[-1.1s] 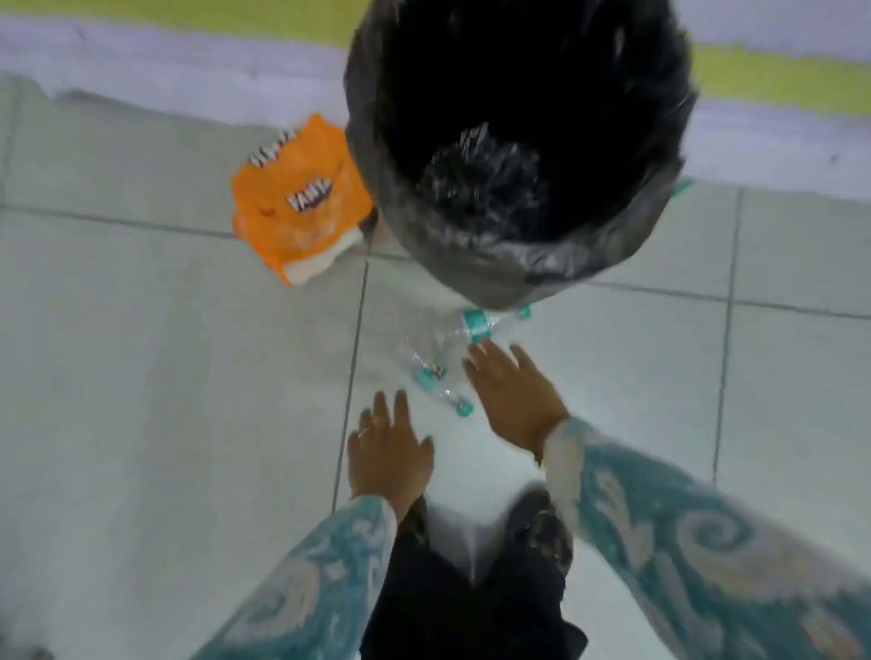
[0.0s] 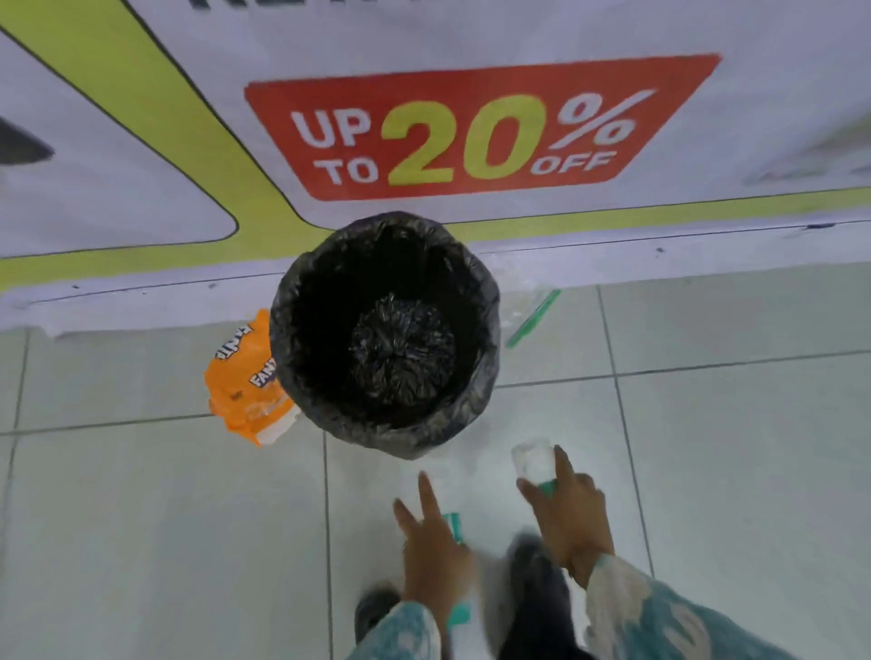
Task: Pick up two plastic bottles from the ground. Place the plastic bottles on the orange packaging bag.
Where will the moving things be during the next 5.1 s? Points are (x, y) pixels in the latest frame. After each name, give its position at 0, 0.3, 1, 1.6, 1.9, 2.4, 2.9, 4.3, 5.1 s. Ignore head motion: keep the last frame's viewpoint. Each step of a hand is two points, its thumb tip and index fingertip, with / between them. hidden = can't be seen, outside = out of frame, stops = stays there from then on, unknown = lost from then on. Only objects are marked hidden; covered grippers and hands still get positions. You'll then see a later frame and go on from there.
clear plastic bottle with green label: (543, 483) (616, 395) (539, 305) (546, 306) (589, 338) (533, 469) (233, 480) (253, 335) (184, 372)
clear plastic bottle with green label: (452, 544) (538, 418) (499, 289) (510, 299) (542, 345) (486, 500) (213, 486) (243, 371) (179, 401)
orange Fanta packaging bag: (250, 381) (250, 381) (250, 381) (250, 381) (250, 381) (250, 381) (250, 381) (250, 381) (182, 398)
clear zip bag with green strip: (524, 310) (524, 310) (524, 310) (541, 281) (569, 312) (428, 368) (234, 445) (248, 363) (193, 399)
left hand: (464, 543)/(419, 473) (560, 422)/(493, 387) (506, 291)/(476, 272) (525, 284)/(497, 306) (558, 325)/(528, 345) (462, 463)/(469, 499) (201, 452)/(221, 470) (233, 380)/(208, 375) (174, 398)/(171, 387)
right hand: (526, 474)/(561, 443) (591, 370)/(618, 365) (536, 288)/(545, 307) (534, 307)/(549, 306) (574, 336)/(585, 332) (511, 480)/(525, 470) (223, 480)/(267, 465) (255, 338)/(278, 311) (198, 381)/(215, 344)

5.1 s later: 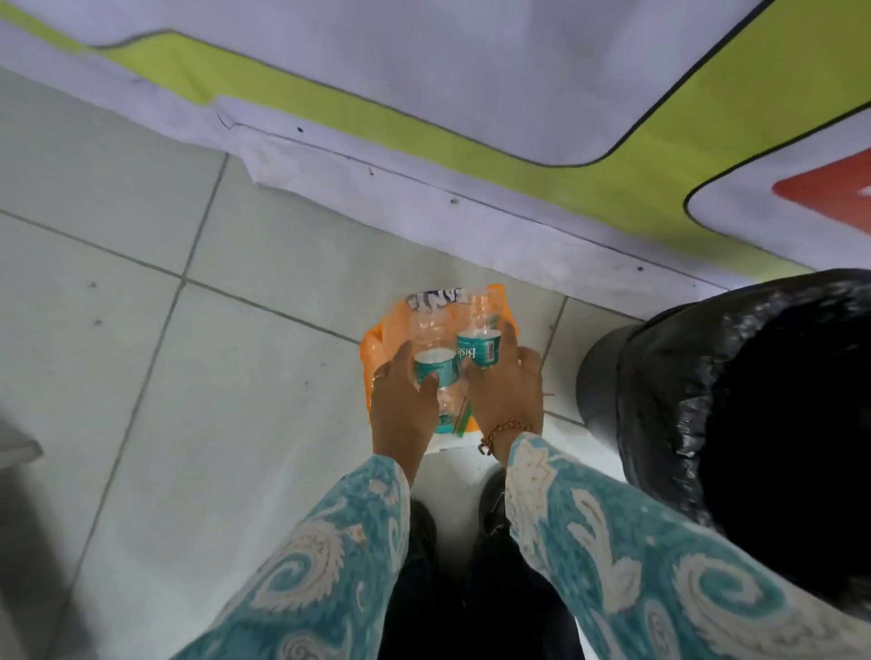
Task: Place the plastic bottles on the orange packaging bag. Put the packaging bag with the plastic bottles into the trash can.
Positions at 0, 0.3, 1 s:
clear plastic bottle with green label: (479, 348) (480, 380) outside
clear plastic bottle with green label: (435, 367) (410, 401) outside
orange Fanta packaging bag: (438, 365) (410, 395) outside
clear zip bag with green strip: (456, 374) (440, 424) outside
left hand: (436, 364)/(424, 341) (414, 399)/(381, 335) outside
right hand: (473, 357)/(503, 315) (470, 404)/(529, 332) outside

